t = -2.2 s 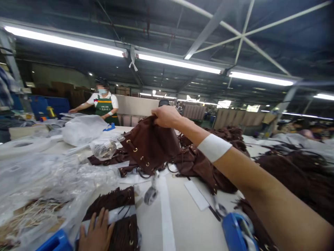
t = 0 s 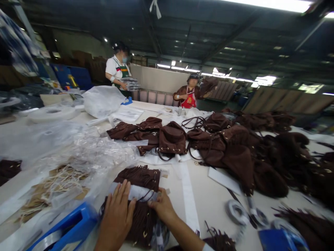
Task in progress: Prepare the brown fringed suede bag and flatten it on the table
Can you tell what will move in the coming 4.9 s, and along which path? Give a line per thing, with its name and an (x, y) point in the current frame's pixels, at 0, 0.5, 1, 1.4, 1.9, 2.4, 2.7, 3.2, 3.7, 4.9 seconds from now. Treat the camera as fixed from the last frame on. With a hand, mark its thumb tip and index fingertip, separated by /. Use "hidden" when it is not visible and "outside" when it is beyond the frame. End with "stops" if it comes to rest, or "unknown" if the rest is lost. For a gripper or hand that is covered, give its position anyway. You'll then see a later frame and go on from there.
brown fringed suede bag: (209, 244) (209, 244) outside outside outside outside outside outside outside outside
right hand: (146, 203)/(150, 190) (201, 217)/(198, 207) outside/(183, 249) (178, 230)/(182, 228) (177, 225)/(182, 223) (174, 223)/(181, 224) (175, 218)/(181, 222) outside outside outside

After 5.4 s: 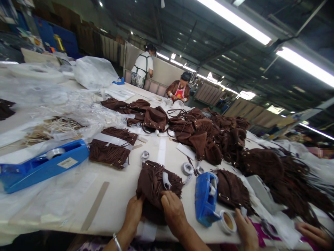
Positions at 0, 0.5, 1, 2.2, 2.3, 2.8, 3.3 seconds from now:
left hand: (148, 191)/(149, 195) (145, 189)/(147, 189) (151, 205)/(151, 199) (150, 200)/(150, 199) (150, 199)/(150, 199) (148, 196)/(148, 193) (146, 192)/(149, 195)
right hand: (166, 200)/(160, 202) (163, 215)/(155, 195) (165, 209)/(157, 193) (150, 220)/(146, 208) (155, 198)/(153, 199) (143, 161)/(149, 164) (147, 155)/(151, 160)

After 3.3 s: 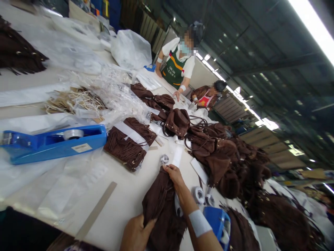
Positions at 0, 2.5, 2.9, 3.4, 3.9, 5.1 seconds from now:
brown fringed suede bag: (164, 213) (166, 191) (167, 212) (167, 213) (168, 208) (178, 214)
left hand: (156, 216)/(157, 219) (146, 192)/(139, 194) (152, 191)/(143, 190) (158, 208)/(167, 191) (156, 209)/(167, 195) (195, 207)/(188, 197)
right hand: (163, 164)/(166, 171) (165, 166)/(164, 168) (165, 163)/(165, 167) (164, 163)/(163, 167) (190, 215)/(188, 210) outside/(171, 247)

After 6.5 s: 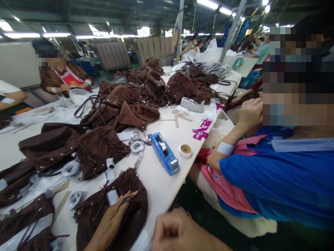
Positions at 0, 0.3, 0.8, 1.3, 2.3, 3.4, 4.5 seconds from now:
brown fringed suede bag: (112, 213) (112, 215) (108, 220) (110, 218) (112, 218) stops
left hand: (128, 200)/(135, 193) (125, 198)/(134, 192) (135, 217)/(135, 193) (136, 220)/(141, 198) (128, 216)/(132, 197) (133, 227)/(132, 197) (137, 228)/(128, 208)

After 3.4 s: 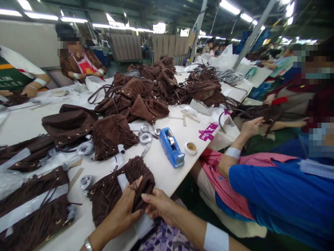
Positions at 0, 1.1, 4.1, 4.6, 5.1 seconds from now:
brown fringed suede bag: (121, 194) (122, 194) (130, 178) (128, 185) (126, 183)
left hand: (139, 205)/(141, 180) (143, 207)/(138, 188) unknown
right hand: (141, 196)/(141, 199) (144, 193)/(143, 200) (215, 134)/(206, 138) (151, 157)/(147, 157) (125, 156)/(131, 156)

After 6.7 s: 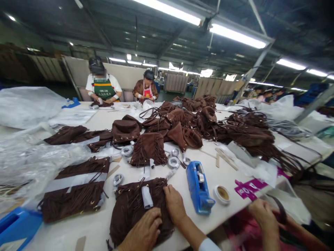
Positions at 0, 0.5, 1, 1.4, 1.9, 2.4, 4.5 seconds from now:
brown fringed suede bag: (141, 211) (140, 213) (143, 212) (142, 214) (143, 215) (142, 214) (136, 196)
left hand: (156, 230)/(163, 223) (149, 228)/(156, 226) (142, 226)/(145, 206) (110, 227)/(108, 218) (110, 220)/(114, 205) (141, 221)/(140, 202) unknown
right hand: (170, 193)/(165, 192) (157, 205)/(152, 196) (158, 207)/(151, 200) (159, 207)/(152, 199) (159, 206)/(152, 199) (156, 210)/(150, 202) (154, 178)/(149, 173)

